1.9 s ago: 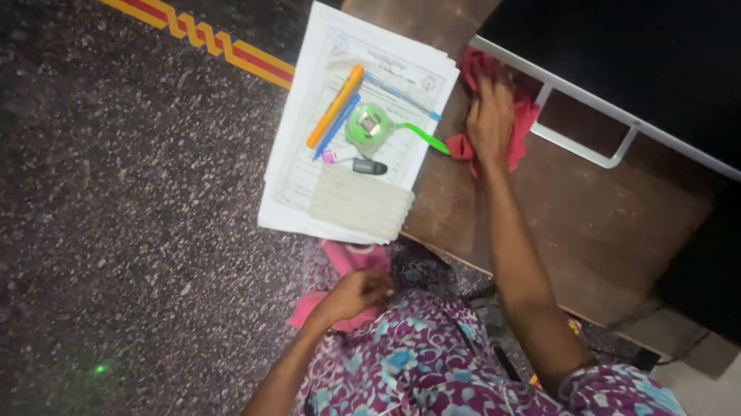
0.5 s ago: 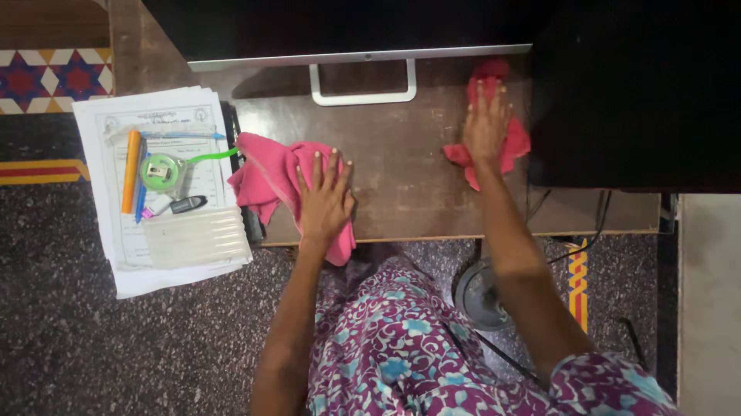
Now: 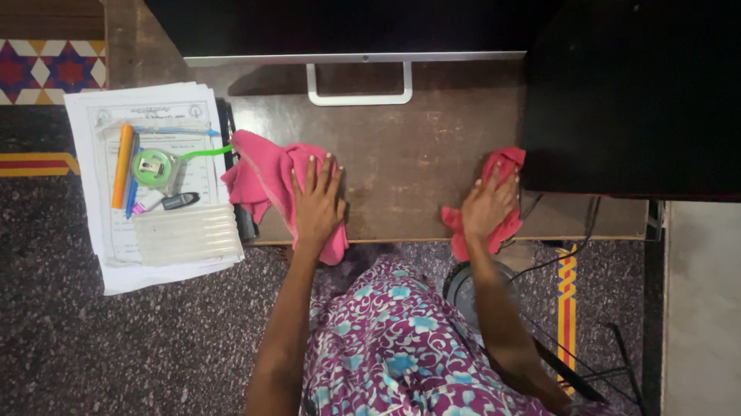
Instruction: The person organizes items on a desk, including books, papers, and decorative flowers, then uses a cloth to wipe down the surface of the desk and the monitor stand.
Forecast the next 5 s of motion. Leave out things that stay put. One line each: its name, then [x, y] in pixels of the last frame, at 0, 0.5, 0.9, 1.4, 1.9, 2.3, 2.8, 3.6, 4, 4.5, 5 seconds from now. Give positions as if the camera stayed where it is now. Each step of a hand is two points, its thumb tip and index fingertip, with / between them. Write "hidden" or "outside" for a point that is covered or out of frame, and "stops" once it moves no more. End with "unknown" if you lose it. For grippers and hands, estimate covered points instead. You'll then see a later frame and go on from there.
red cloth: [489, 203] [483, 162] [407, 100] [409, 100] [368, 100] [394, 113] [385, 112] [407, 125] [417, 172] [437, 139] [447, 104]
pink cloth: [284, 187] [280, 184] [275, 179] [281, 175] [277, 174] [278, 173] [278, 174] [276, 176] [275, 176] [276, 176] [281, 174]
left hand: [341, 200]/[338, 167] [348, 188]/[337, 153] [340, 139]/[316, 102] [335, 125]/[308, 89] [332, 123]/[304, 83] [327, 125]/[303, 83] [328, 126]/[305, 87] [327, 128]/[305, 89] [325, 128]/[303, 90] [328, 131]/[307, 92] [328, 122]/[310, 88]
right hand: [478, 183]/[501, 162] [467, 144]/[480, 120] [386, 92]/[371, 69] [363, 71]/[365, 59] [317, 91]/[312, 57] [352, 103]/[345, 79] [336, 89]/[335, 73] [375, 104]/[383, 73] [389, 161]/[395, 133] [410, 120]/[421, 93] [417, 65]/[419, 61]

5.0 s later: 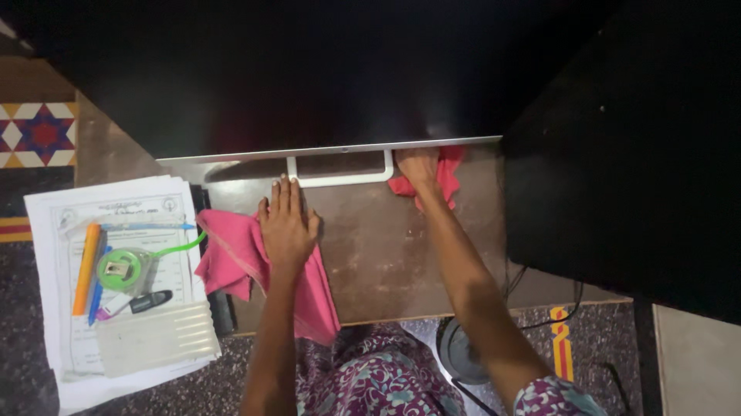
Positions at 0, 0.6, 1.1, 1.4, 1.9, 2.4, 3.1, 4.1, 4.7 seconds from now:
red cloth: [431, 173] [462, 161] [474, 170] [469, 187] [478, 225] [471, 287] [480, 302] [444, 266] [428, 242]
pink cloth: [264, 268] [265, 266] [265, 270] [266, 271] [273, 278] [268, 287] [262, 280] stops
left hand: [311, 210]/[292, 179] [312, 211]/[293, 178] [310, 211]/[295, 181] [310, 213]/[297, 184] [318, 221]/[302, 191] [314, 234]/[299, 202] [314, 247]/[302, 218] [352, 261]/[348, 230] [365, 269]/[348, 233]
right hand: [399, 138]/[401, 133] [431, 122]/[439, 110] [454, 129]/[465, 122] [463, 152]/[481, 139] [472, 199]/[497, 191] [469, 259]/[495, 254] [485, 282]/[511, 281] [429, 244]/[461, 226] [403, 222]/[420, 195]

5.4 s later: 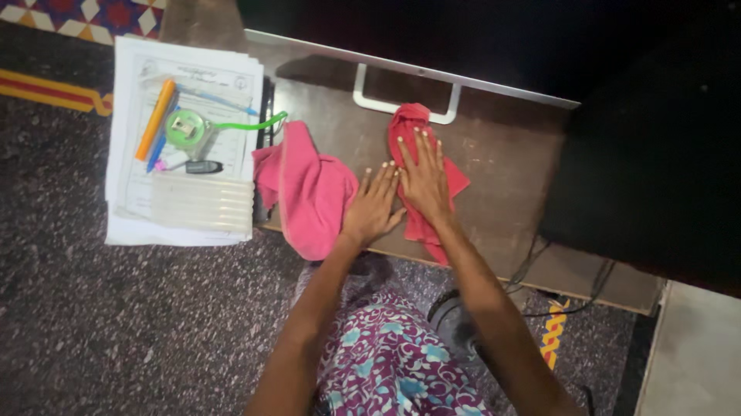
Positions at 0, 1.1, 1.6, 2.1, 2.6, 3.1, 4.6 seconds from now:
red cloth: [424, 176] [370, 123] [379, 173] [358, 133] [331, 168] [341, 216] [324, 80]
pink cloth: [304, 188] [564, 195] [538, 206] stops
left hand: [404, 211]/[395, 171] [497, 241]/[506, 228] [345, 215]/[326, 189] [343, 210]/[319, 179] [326, 246]/[326, 211] [293, 297]/[302, 264] [66, 76]/[71, 49]
right hand: [399, 169]/[402, 138] [353, 126]/[334, 101] [341, 178]/[344, 158] [329, 135]/[325, 95] [302, 169]/[289, 134] [333, 234]/[319, 201] [299, 39]/[315, 38]

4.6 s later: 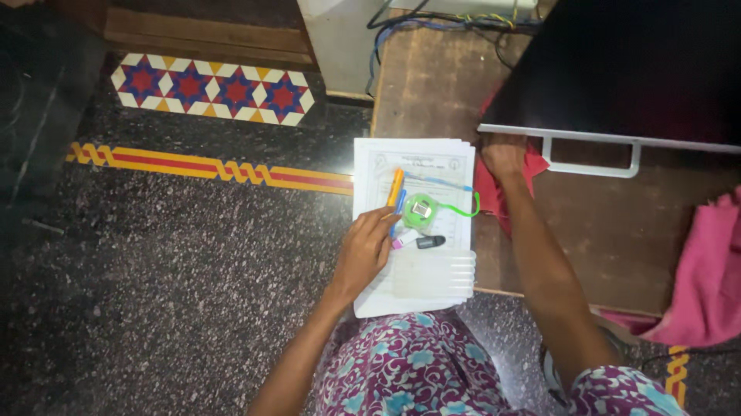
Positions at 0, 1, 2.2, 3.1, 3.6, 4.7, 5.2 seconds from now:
red cloth: [507, 171] [546, 219] [445, 117] [368, 77] [359, 65] [383, 84] [411, 55]
left hand: [387, 238]/[397, 216] [344, 140]/[350, 121] [392, 107]/[395, 71] [334, 73]/[335, 37] [319, 66]/[327, 17] [352, 29]/[371, 1] [388, 39]/[407, 24]
right hand: [484, 136]/[492, 131] [567, 216]/[580, 184] [452, 89]/[481, 79] [372, 56]/[379, 31] [357, 44]/[359, 20] [408, 81]/[414, 70] [420, 43]/[438, 31]

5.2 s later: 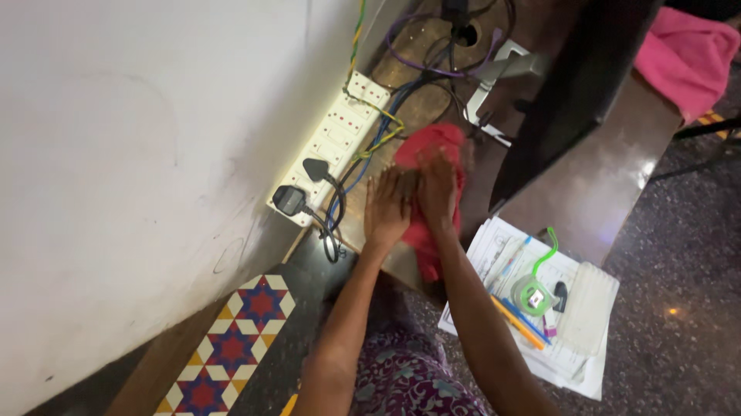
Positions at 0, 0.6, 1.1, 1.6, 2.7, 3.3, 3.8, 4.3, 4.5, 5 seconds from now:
red cloth: [428, 185] [418, 105] [424, 73] [403, 85] [417, 67] [409, 171] [414, 196] [404, 204] [388, 234] [433, 228]
left hand: [404, 199]/[402, 173] [405, 200]/[398, 176] [401, 197]/[395, 170] [400, 199]/[395, 172] [395, 197]/[387, 175] [395, 209]/[377, 186] [401, 250]/[382, 221] [407, 276]/[379, 248] [400, 288]/[375, 258] [401, 298]/[388, 267]
right hand: [421, 168]/[425, 148] [419, 74]/[409, 64] [446, 38]/[442, 26] [411, 45]/[414, 46] [426, 87]/[430, 60] [413, 183]/[423, 168] [389, 203]/[404, 175] [380, 226]/[378, 196] [371, 255]/[361, 229] [412, 228]/[425, 206]

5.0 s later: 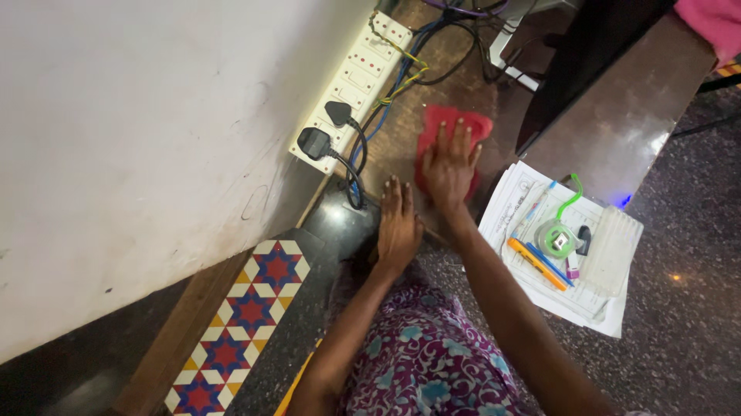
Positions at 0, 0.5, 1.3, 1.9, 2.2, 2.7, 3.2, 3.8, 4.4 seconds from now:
red cloth: [452, 148] [419, 148] [429, 240] [628, 285] [626, 285] [625, 282] [620, 259] [688, 146] [676, 87]
stack of papers with stationery: [556, 246] [556, 246] [556, 246] [513, 237] [511, 238] [516, 231] [500, 199] [480, 165] [499, 147]
left hand: [418, 216]/[404, 183] [408, 210]/[386, 181] [406, 278]/[382, 253] [491, 271]/[464, 256] [503, 276]/[479, 261] [505, 266]/[488, 250] [485, 225]/[470, 212] [465, 179]/[446, 163] [500, 147]/[463, 140]
right hand: [430, 149]/[443, 124] [395, 158]/[406, 133] [416, 230]/[410, 212] [645, 264]/[617, 258] [637, 267]/[622, 254] [633, 262]/[621, 254] [631, 241]/[612, 230] [669, 152]/[688, 128] [646, 101]/[661, 71]

